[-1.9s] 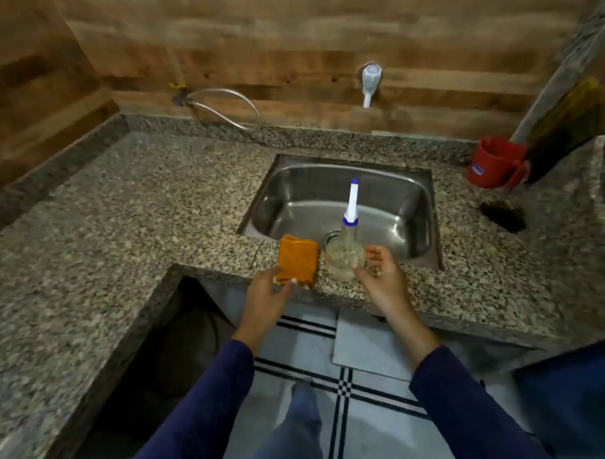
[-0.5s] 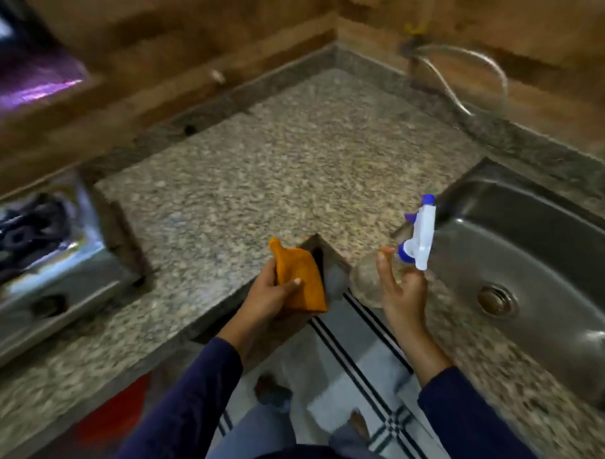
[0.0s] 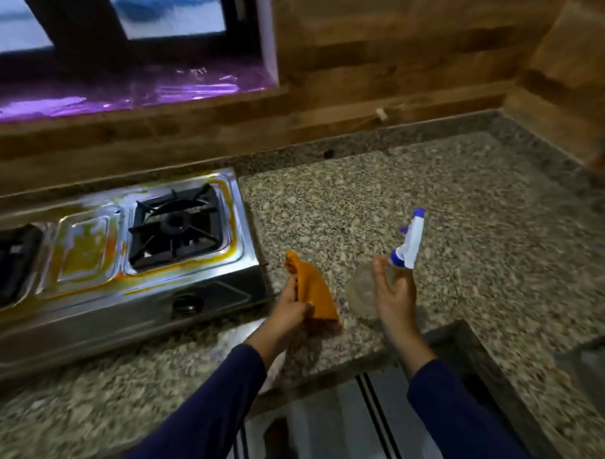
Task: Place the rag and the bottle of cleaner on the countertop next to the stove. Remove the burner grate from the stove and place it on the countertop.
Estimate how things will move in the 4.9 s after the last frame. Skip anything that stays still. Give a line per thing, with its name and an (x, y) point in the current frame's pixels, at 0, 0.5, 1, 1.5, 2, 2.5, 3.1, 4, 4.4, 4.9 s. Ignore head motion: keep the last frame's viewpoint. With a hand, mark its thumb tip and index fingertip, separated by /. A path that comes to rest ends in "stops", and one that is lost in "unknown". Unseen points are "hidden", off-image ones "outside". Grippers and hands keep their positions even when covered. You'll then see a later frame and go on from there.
orange rag: (313, 289) (307, 272) stops
clear spray bottle with white and blue nozzle: (380, 276) (359, 251) (360, 256) stops
black square burner grate: (176, 227) (176, 227) (176, 227) (175, 226) (175, 219) (139, 206) (106, 206) outside outside outside
black square burner grate: (15, 263) (15, 263) (15, 263) (15, 263) (15, 263) outside outside outside outside outside
left hand: (314, 307)/(309, 273) (309, 285)/(295, 264) (309, 305)/(309, 287) (179, 319)/(168, 289) (141, 318)/(137, 288) outside outside outside outside outside
right hand: (378, 261)/(383, 258) (350, 243)/(363, 229) (352, 283)/(366, 267) (200, 232)/(208, 223) (196, 215)/(201, 228) (150, 221)/(152, 229) (110, 221)/(117, 230) outside outside outside

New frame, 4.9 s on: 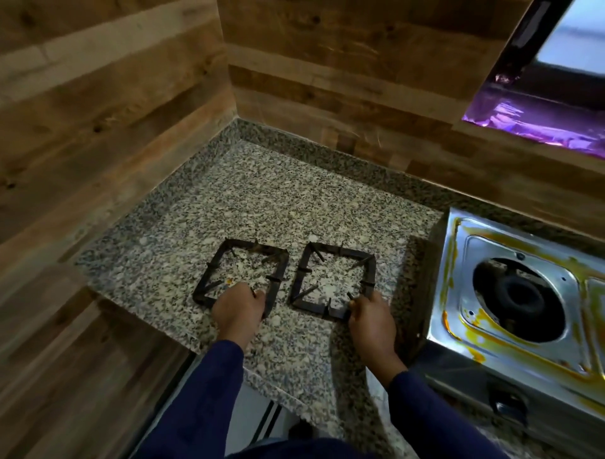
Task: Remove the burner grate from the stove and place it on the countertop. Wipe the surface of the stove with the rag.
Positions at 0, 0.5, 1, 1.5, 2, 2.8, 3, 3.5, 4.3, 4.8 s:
black square burner grate: (242, 275) (257, 274) stops
left hand: (261, 289)/(253, 308) (459, 274)/(447, 264) outside outside outside outside outside outside outside outside
right hand: (357, 308)/(355, 309) (516, 289)/(510, 300) outside outside outside outside outside outside outside outside

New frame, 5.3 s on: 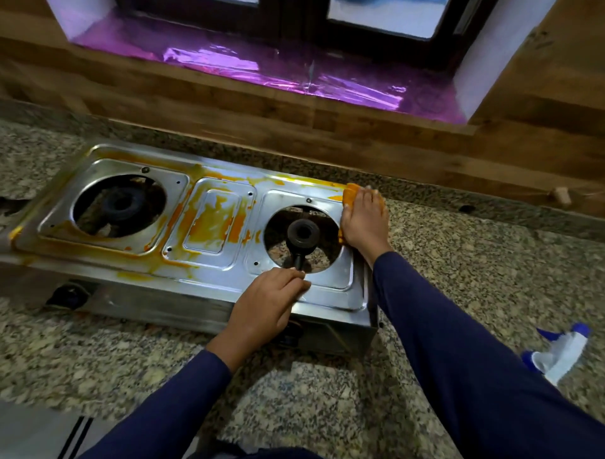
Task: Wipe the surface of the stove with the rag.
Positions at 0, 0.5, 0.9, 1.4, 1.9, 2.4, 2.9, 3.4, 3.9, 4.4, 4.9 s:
orange rag: (359, 202) (334, 195) (309, 185) (293, 182) (231, 199) (230, 233) (193, 169) (163, 248) (89, 256) (85, 247) (25, 207)
left hand: (302, 291)/(304, 286) (302, 293)/(308, 285) (290, 302)/(303, 286) (244, 321)/(252, 295) (191, 335)/(205, 303) (144, 318)/(165, 293) (131, 322)/(154, 295) (100, 313)/(125, 291) (41, 235)/(60, 216) (117, 256)/(135, 232) (58, 211)/(75, 187)
right hand: (348, 205)/(362, 190) (329, 198)/(328, 181) (302, 182)/(308, 165) (284, 186)/(294, 164) (225, 207)/(221, 187) (207, 233)/(228, 211) (179, 180)/(180, 160) (130, 260)/(155, 232) (122, 208)/(118, 211) (162, 227)/(174, 214) (163, 227)/(175, 216)

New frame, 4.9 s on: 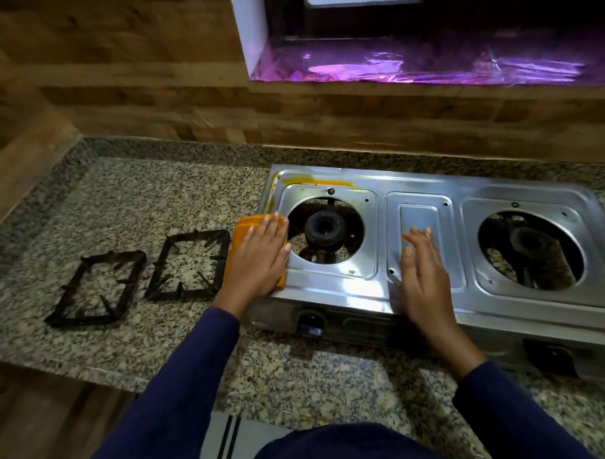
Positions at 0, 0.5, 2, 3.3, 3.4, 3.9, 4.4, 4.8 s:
orange rag: (255, 241) (256, 252) (328, 172) (388, 185) (369, 180) (367, 264) (336, 168) (273, 182)
left hand: (288, 243)/(284, 217) (290, 260)/(286, 229) (260, 222)/(256, 203) (257, 219)/(256, 204) (257, 220)/(256, 204) (257, 220)/(255, 205) (257, 220)/(256, 202) (243, 213)/(243, 200)
right hand: (404, 251)/(398, 237) (407, 251)/(398, 236) (311, 174)/(329, 154) (376, 193)/(384, 169) (359, 189)/(363, 165) (368, 279)/(359, 248) (319, 169)/(335, 154) (252, 188)/(261, 167)

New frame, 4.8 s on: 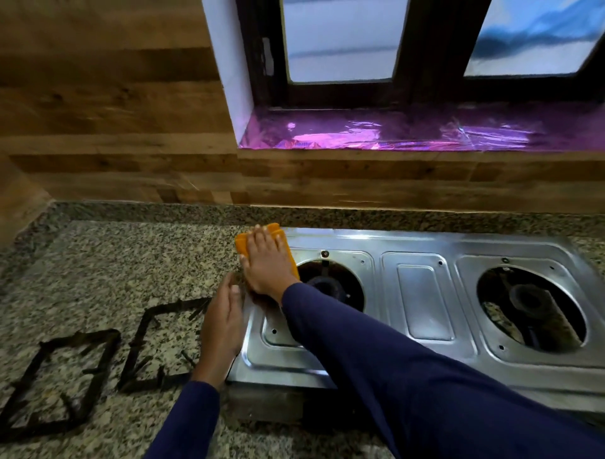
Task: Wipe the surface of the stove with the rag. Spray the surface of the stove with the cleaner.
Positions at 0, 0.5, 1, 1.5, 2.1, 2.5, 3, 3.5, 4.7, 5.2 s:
orange rag: (265, 246) (276, 382) (367, 363) (222, 351) (501, 365) (501, 372) outside outside outside outside
left hand: (235, 285)/(233, 269) (216, 283)/(245, 276) (214, 296)/(246, 285) (174, 288)/(232, 288) (394, 338)/(386, 310) (517, 352)/(505, 323) outside outside outside (472, 378)/(444, 339)
right hand: (243, 255)/(251, 231) (278, 376)/(261, 372) (364, 358)/(367, 319) (217, 359)/(221, 323) (513, 372)/(503, 346) (507, 371)/(497, 343) outside outside outside outside

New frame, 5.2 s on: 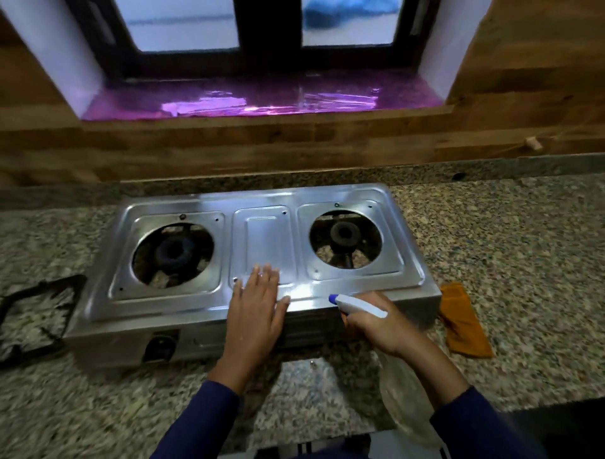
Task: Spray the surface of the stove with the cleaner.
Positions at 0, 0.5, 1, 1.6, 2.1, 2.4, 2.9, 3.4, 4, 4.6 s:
clear spray bottle with white and blue nozzle: (402, 380) (367, 381) (428, 389) (450, 354) (399, 350) (357, 356) (300, 392) (228, 403) (261, 361) (366, 376)
left hand: (283, 296)/(273, 272) (283, 297)/(272, 272) (303, 281)/(285, 254) (326, 273)/(305, 246) (304, 280)/(278, 258) (227, 303)/(198, 279) (143, 316)/(116, 291) (92, 335)/(54, 312) (114, 311)/(96, 285) (281, 300)/(274, 272)
right hand: (347, 321)/(358, 324) (327, 315)/(331, 321) (392, 330)/(398, 333) (455, 291)/(453, 293) (385, 291)/(381, 294) (337, 302)/(334, 302) (224, 357)/(236, 356) (140, 356)/(151, 359) (193, 302)/(202, 305) (346, 320)/(339, 320)

